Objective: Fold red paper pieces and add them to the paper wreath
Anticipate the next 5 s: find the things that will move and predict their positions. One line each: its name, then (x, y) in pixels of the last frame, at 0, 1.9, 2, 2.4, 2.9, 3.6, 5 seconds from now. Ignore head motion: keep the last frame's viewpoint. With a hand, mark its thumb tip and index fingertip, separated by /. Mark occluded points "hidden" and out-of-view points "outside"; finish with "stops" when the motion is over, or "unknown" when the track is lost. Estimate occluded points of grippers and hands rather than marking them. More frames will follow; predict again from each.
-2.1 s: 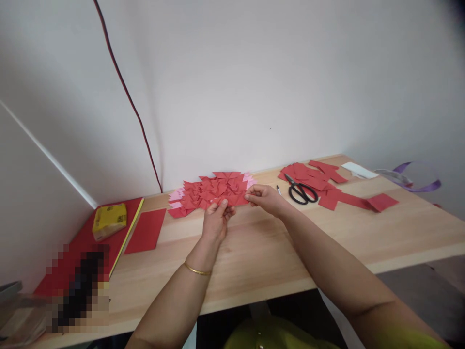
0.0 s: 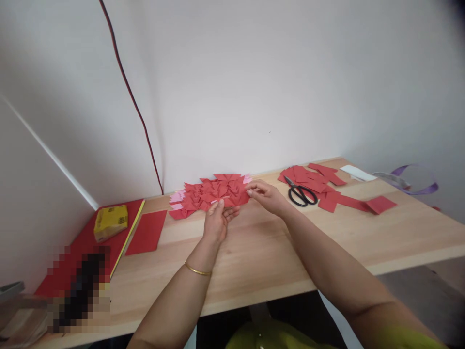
small folded red paper piece: (235, 199) hidden hidden (227, 175) (226, 178) stops
left hand: (225, 199)/(225, 204) (229, 202)/(234, 206) (232, 203)/(237, 207) (236, 206)/(240, 214) (238, 207)/(240, 216) (224, 202)/(229, 206) (152, 243)/(152, 251)

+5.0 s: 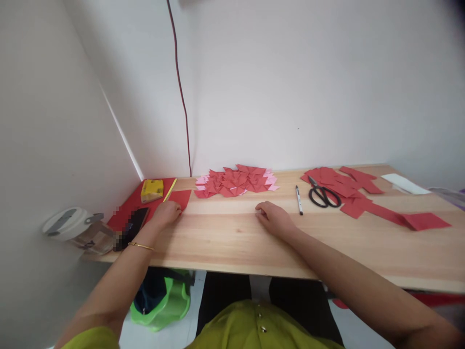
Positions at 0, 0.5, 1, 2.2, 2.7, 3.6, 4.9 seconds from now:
red rectangular paper sheet: (179, 200) (179, 200) (221, 184) (252, 195) (251, 192) (246, 185) (244, 190)
left hand: (179, 211)/(178, 217) (173, 206)/(172, 213) (204, 185)/(201, 190) unknown
right hand: (260, 213)/(257, 212) (260, 213)/(257, 212) (259, 202)/(256, 195) (265, 195)/(261, 194) (267, 194)/(271, 202) (267, 202)/(256, 191) (263, 200)/(267, 199)

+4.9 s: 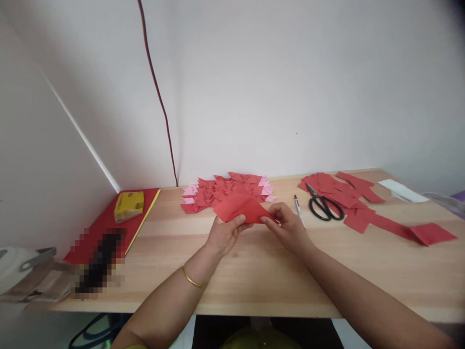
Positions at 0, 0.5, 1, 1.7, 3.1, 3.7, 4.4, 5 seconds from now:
red rectangular paper sheet: (240, 207) (239, 201) (239, 203) (235, 203) (243, 206) (238, 224) (245, 227) (245, 228)
left hand: (244, 215)/(239, 202) (241, 212)/(238, 203) (245, 214)/(242, 207) (240, 210)/(237, 207) (242, 210)/(238, 211) (267, 246)/(270, 247) (252, 263)/(249, 246) (247, 257)/(245, 246)
right hand: (263, 217)/(267, 215) (261, 216)/(262, 219) (261, 216)/(264, 222) (260, 219)/(263, 225) (265, 212)/(264, 216) (258, 233)/(263, 237) (260, 233)/(267, 231) (272, 252)/(262, 249)

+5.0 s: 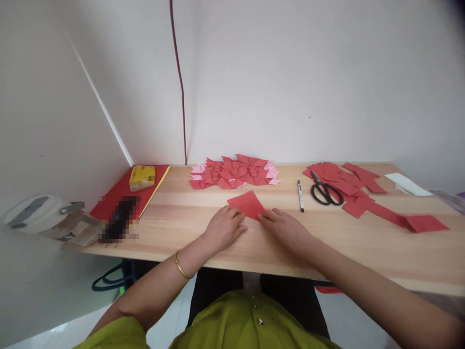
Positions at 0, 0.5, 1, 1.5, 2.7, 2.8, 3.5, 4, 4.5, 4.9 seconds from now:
red rectangular paper sheet: (248, 205) (250, 213) (247, 219) (249, 224) (250, 195) (250, 194) (250, 191) (251, 189) (243, 184) (240, 182)
left hand: (247, 228)/(246, 219) (242, 232)/(242, 226) (232, 224)/(230, 215) (235, 221)/(232, 208) (243, 197)/(237, 199) (242, 197)/(237, 198) (240, 191)/(232, 195) (240, 190)/(236, 191) (241, 189)/(239, 189) (246, 193)/(241, 195)
right hand: (270, 226)/(261, 224) (272, 248)/(266, 241) (262, 271)/(258, 248) (255, 224)/(252, 202) (257, 194)/(254, 195) (258, 192)/(256, 195) (261, 188)/(261, 196) (263, 187)/(264, 194) (253, 200)/(254, 200) (252, 203)/(252, 203)

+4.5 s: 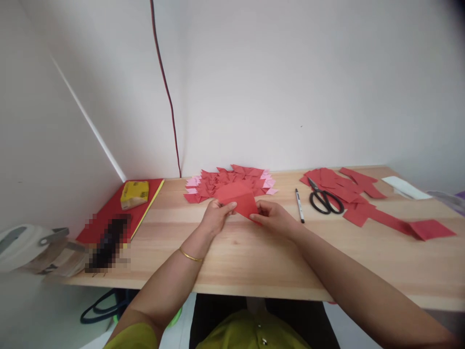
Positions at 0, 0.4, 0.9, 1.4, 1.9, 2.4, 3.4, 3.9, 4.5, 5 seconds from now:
red rectangular paper sheet: (238, 198) (236, 196) (238, 198) (240, 202) (246, 203) (248, 204) (247, 240) (246, 235) stops
left hand: (237, 204)/(235, 203) (242, 208)/(238, 210) (239, 206)/(235, 207) (239, 207)/(235, 209) (242, 207)/(236, 210) (238, 204)/(235, 207) (226, 251)/(233, 248) (232, 245)/(227, 250) (232, 245)/(226, 251) (232, 246)/(235, 231)
right hand: (250, 215)/(251, 214) (249, 219)/(250, 218) (251, 220)/(253, 220) (251, 221)/(249, 217) (254, 211)/(253, 210) (258, 203)/(265, 209) (262, 248)/(257, 248) (260, 240)/(265, 246) (260, 243)/(265, 247) (260, 242)/(254, 230)

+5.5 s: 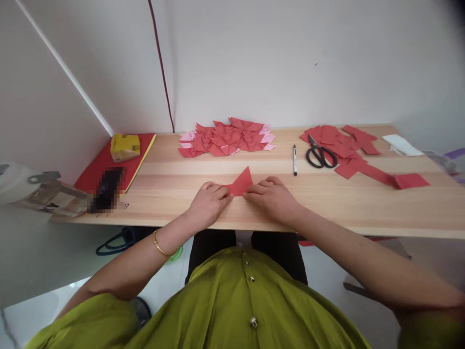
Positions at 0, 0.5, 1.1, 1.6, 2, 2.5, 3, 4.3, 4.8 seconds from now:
left hand: (230, 203)/(236, 199) (226, 203)/(234, 200) (227, 202)/(235, 198) (230, 209)/(235, 200) (234, 226)/(236, 197) (231, 237)/(232, 193) (237, 236)/(238, 194) (236, 217)/(234, 198) (238, 230)/(236, 202)
right hand: (256, 200)/(245, 200) (250, 191)/(250, 192) (262, 190)/(262, 191) (232, 210)/(233, 189) (240, 190)/(235, 178) (251, 180)/(245, 165) (254, 195)/(247, 190) (255, 204)/(251, 201) (248, 209)/(244, 200)

